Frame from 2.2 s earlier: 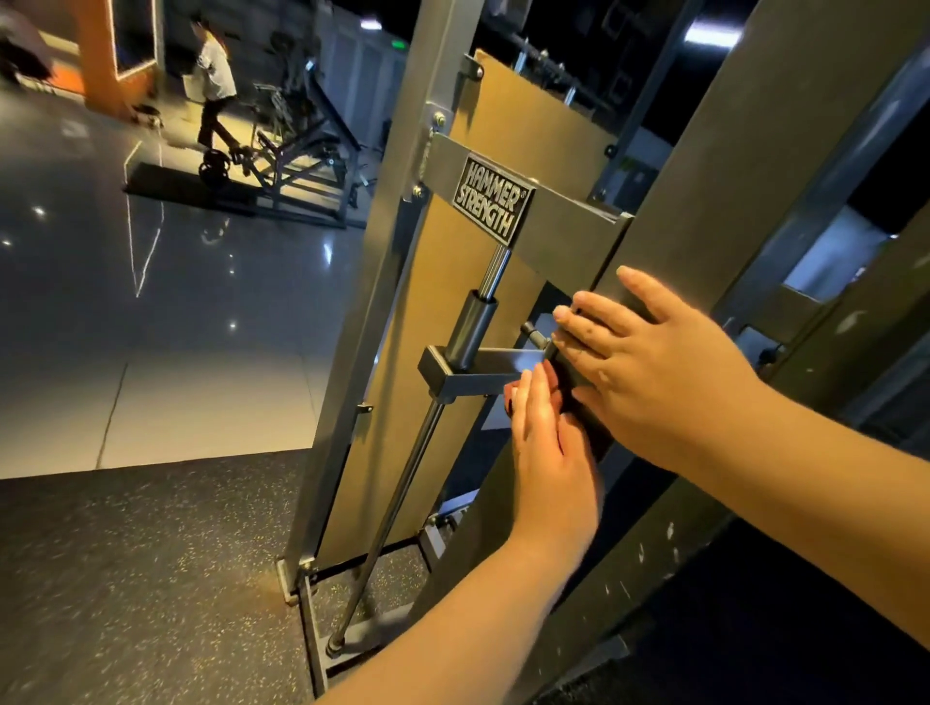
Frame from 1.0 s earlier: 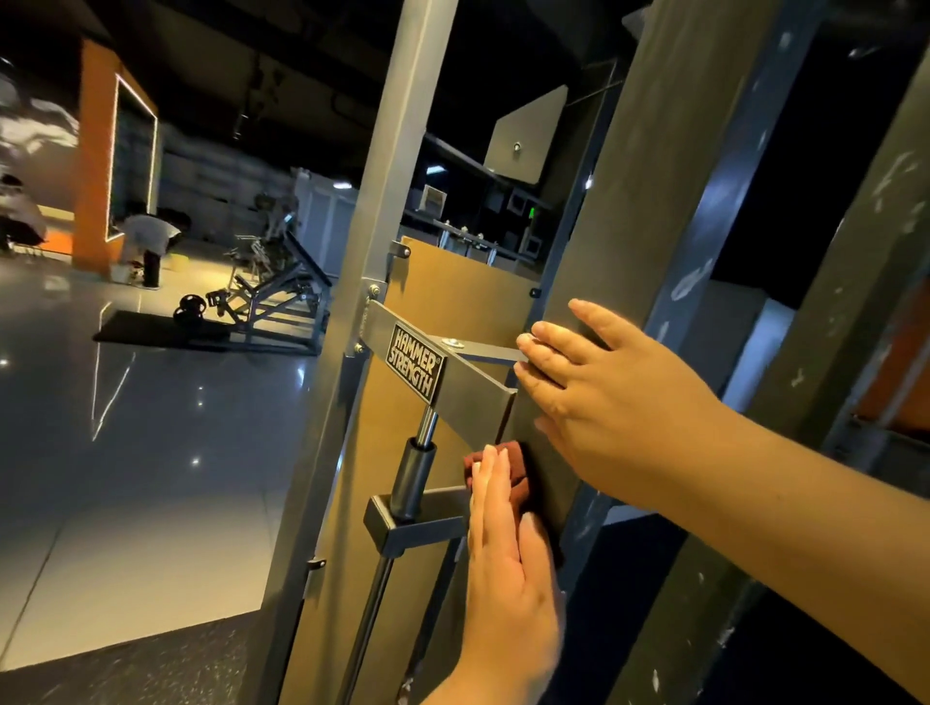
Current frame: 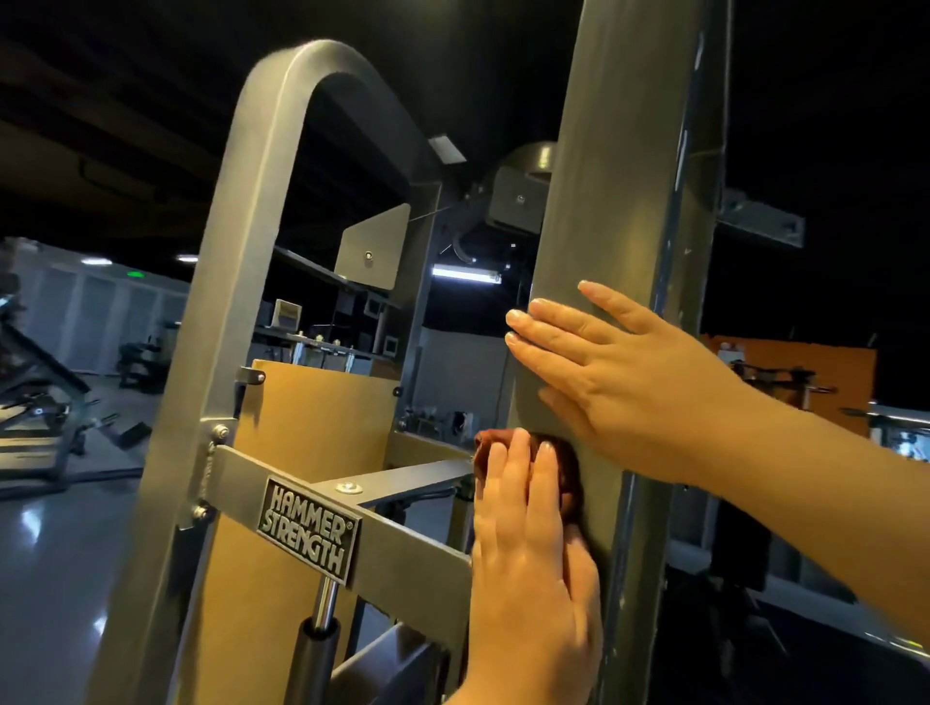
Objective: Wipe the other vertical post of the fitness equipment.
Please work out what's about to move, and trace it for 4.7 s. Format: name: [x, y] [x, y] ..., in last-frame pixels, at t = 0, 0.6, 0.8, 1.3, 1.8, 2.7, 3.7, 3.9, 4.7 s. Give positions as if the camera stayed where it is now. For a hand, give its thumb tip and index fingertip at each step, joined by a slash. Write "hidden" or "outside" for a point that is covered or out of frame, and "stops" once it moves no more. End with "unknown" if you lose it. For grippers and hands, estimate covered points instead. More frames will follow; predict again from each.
dark red cleaning cloth: [530, 465] [547, 406] [547, 325] [552, 293] [545, 210] [559, 116] [574, 10] [573, 3] [575, 123]
left hand: [580, 533]/[546, 439] [583, 474]/[563, 384] [565, 373]/[549, 297] [554, 316]/[543, 251] [547, 222]/[543, 175] [548, 122]/[564, 89] [569, 17]/outside [565, 6]/outside [563, 149]/[572, 107]
right hand: [549, 381]/[528, 332] [560, 298]/[547, 246] [575, 294]/[537, 248] [581, 302]/[561, 241] [575, 215]/[580, 157] [551, 111]/[579, 54] [569, 77]/[586, 8] [572, 77]/[589, 11] [594, 147]/[589, 90]

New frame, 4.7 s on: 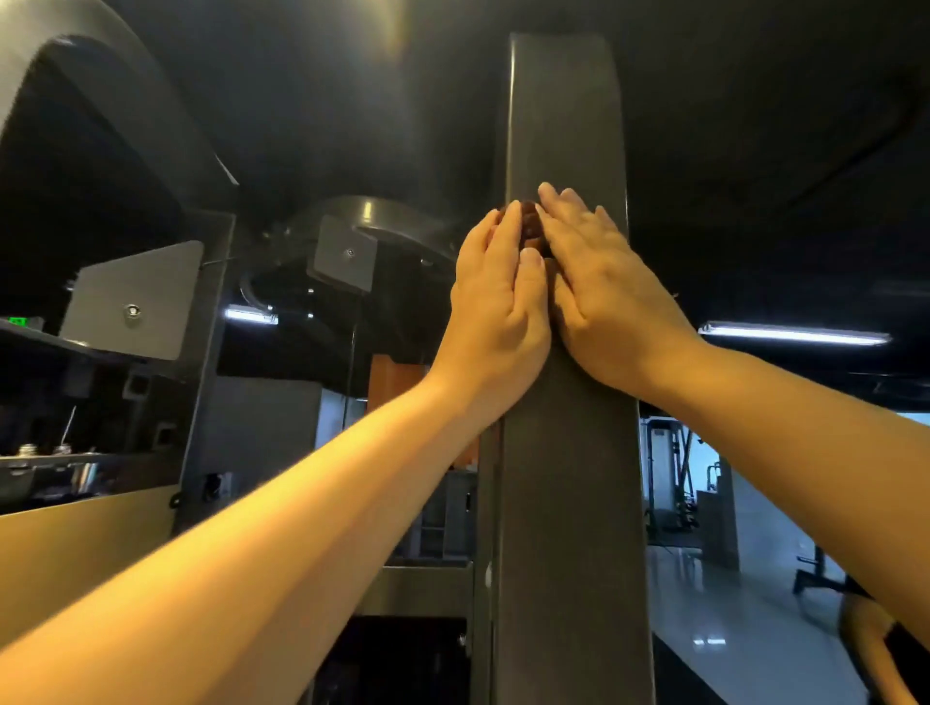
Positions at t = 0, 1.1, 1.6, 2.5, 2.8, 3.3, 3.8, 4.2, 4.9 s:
dark red cleaning cloth: [532, 233] [561, 528] outside outside outside outside outside outside outside
left hand: [526, 259]/[520, 212] [589, 564]/[519, 477] outside/[462, 655] outside outside outside outside outside outside
right hand: [551, 261]/[536, 200] [579, 489]/[544, 400] outside/[465, 660] outside outside outside outside outside outside

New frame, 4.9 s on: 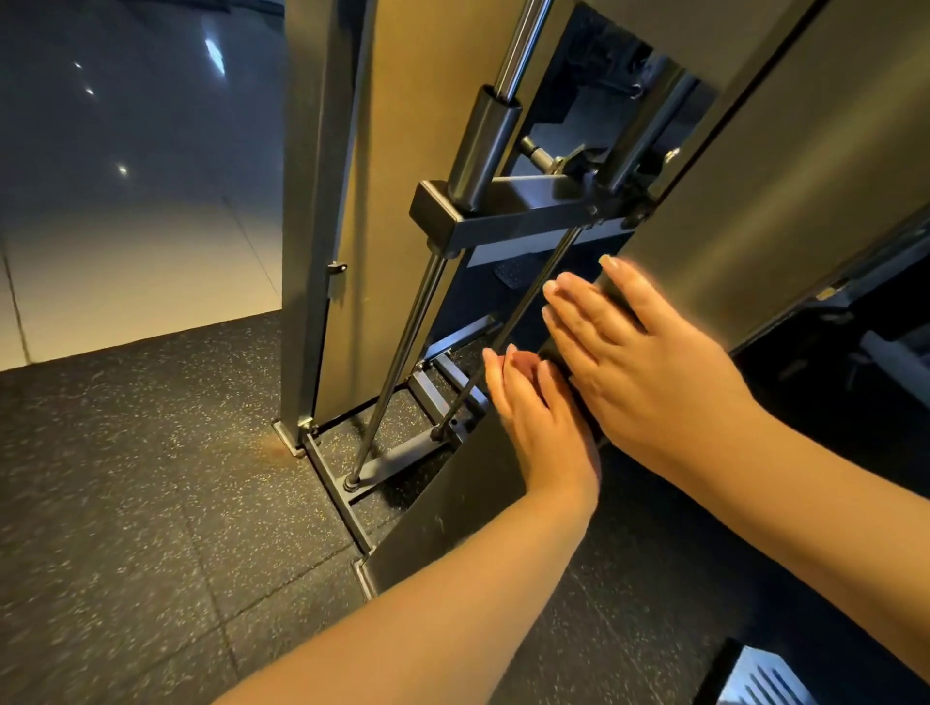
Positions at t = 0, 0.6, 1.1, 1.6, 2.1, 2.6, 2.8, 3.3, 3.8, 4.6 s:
dark red cleaning cloth: [529, 371] [508, 411] [505, 425] [467, 456] [431, 489] [450, 486] [457, 489] [450, 517] [451, 512] [434, 514]
left hand: [553, 344]/[508, 325] [499, 397]/[473, 376] [499, 428]/[475, 405] [473, 456]/[444, 438] [432, 490]/[418, 475] [454, 492]/[431, 462] [463, 500]/[453, 464] [452, 526]/[458, 504] [452, 519]/[454, 499] [441, 516]/[442, 508]
right hand: [585, 390]/[549, 305] [537, 419]/[512, 345] [537, 455]/[503, 378] [504, 465]/[481, 401] [473, 492]/[456, 438] [469, 480]/[467, 432] [462, 489]/[466, 434] [457, 503]/[447, 446] [457, 494]/[443, 443] [443, 516]/[432, 462]

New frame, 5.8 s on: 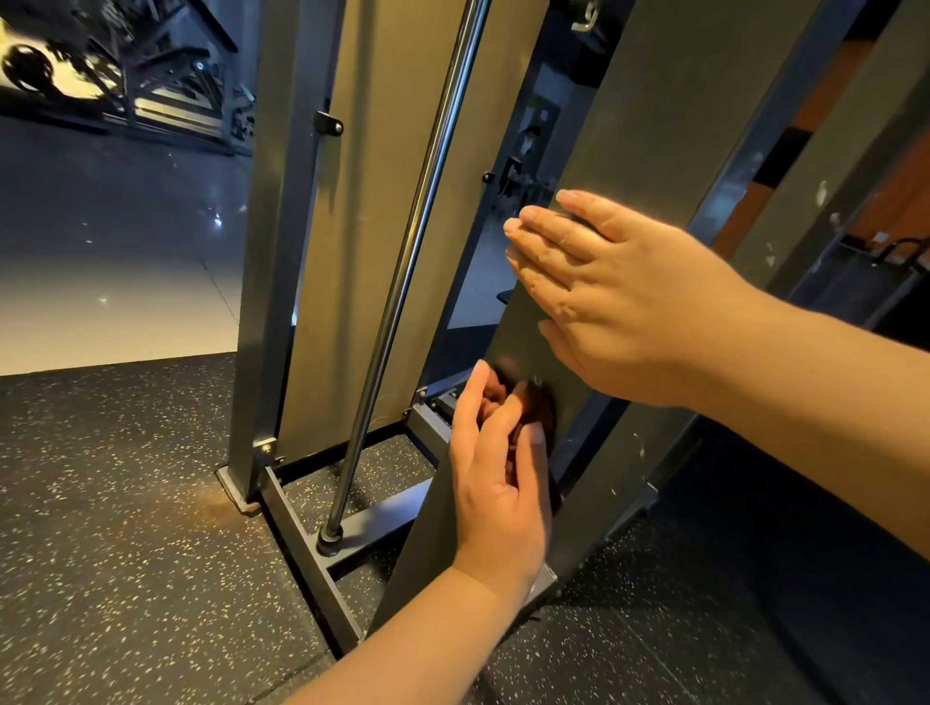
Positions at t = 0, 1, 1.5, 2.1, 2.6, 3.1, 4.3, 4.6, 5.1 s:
dark red cleaning cloth: [513, 414] [519, 364] [507, 389] [487, 416] [487, 460] [462, 480] [390, 572] [429, 520] [425, 536]
left hand: [527, 426]/[525, 379] [528, 376]/[531, 357] [511, 403]/[504, 358] [495, 448]/[479, 396] [492, 489]/[483, 439] [466, 507]/[453, 462] [397, 582]/[378, 565] [431, 547]/[408, 509] [424, 557]/[402, 527]
right hand: [544, 324]/[505, 239] [544, 322]/[498, 246] [528, 347]/[489, 269] [510, 381]/[480, 286] [501, 405]/[472, 311] [502, 409]/[477, 319] [456, 483]/[434, 405] [450, 497]/[423, 427] [439, 519]/[411, 449]

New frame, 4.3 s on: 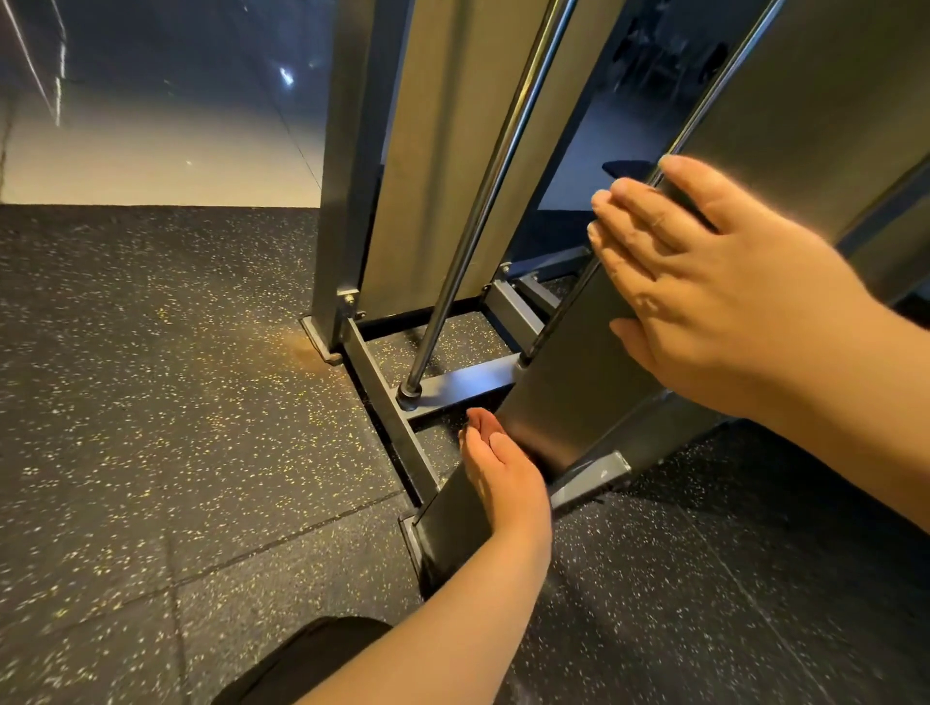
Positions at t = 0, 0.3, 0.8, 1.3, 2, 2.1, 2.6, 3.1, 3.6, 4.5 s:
dark red cleaning cloth: [485, 426] [546, 373] [534, 392] [464, 469] [452, 482] [450, 489] [468, 462] [491, 443] [452, 481] [531, 352]
left hand: [494, 436]/[472, 418] [546, 402]/[522, 359] [533, 413]/[508, 379] [469, 478]/[450, 463] [457, 491]/[439, 479] [451, 496]/[436, 486] [471, 475]/[452, 461] [486, 461]/[468, 431] [460, 489]/[440, 473] [541, 367]/[529, 327]
right hand: [615, 316]/[595, 212] [600, 336]/[572, 245] [578, 362]/[549, 276] [554, 394]/[525, 317] [535, 412]/[514, 337] [533, 412]/[512, 337] [517, 433]/[501, 360] [518, 463]/[497, 395] [502, 465]/[481, 401] [631, 350]/[589, 248]

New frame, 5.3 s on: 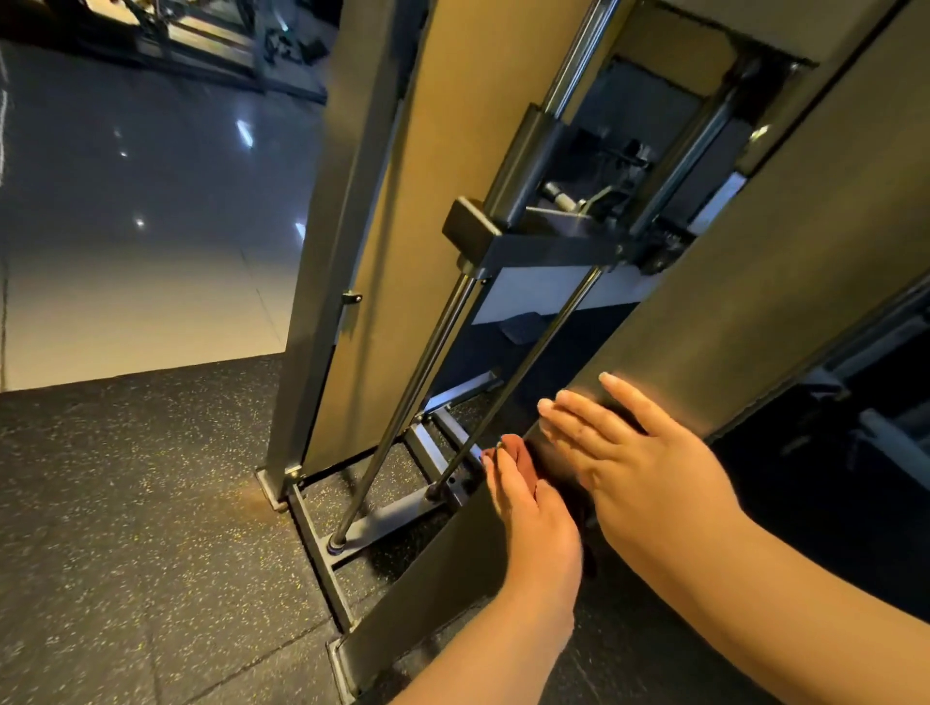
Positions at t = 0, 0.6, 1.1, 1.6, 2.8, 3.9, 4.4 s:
dark red cleaning cloth: [516, 459] [651, 296] [678, 266] [672, 272] [660, 277] [650, 320] [632, 339]
left hand: [534, 482]/[491, 438] [649, 297]/[658, 255] [658, 270]/[697, 241] [660, 262]/[705, 250] [648, 282]/[680, 266] [616, 329]/[656, 316] [610, 339]/[648, 325]
right hand: [569, 484]/[533, 418] [723, 305]/[688, 226] [735, 237]/[801, 108] [745, 223]/[861, 101] [686, 269]/[778, 187] [680, 279]/[762, 195] [677, 288]/[753, 209]

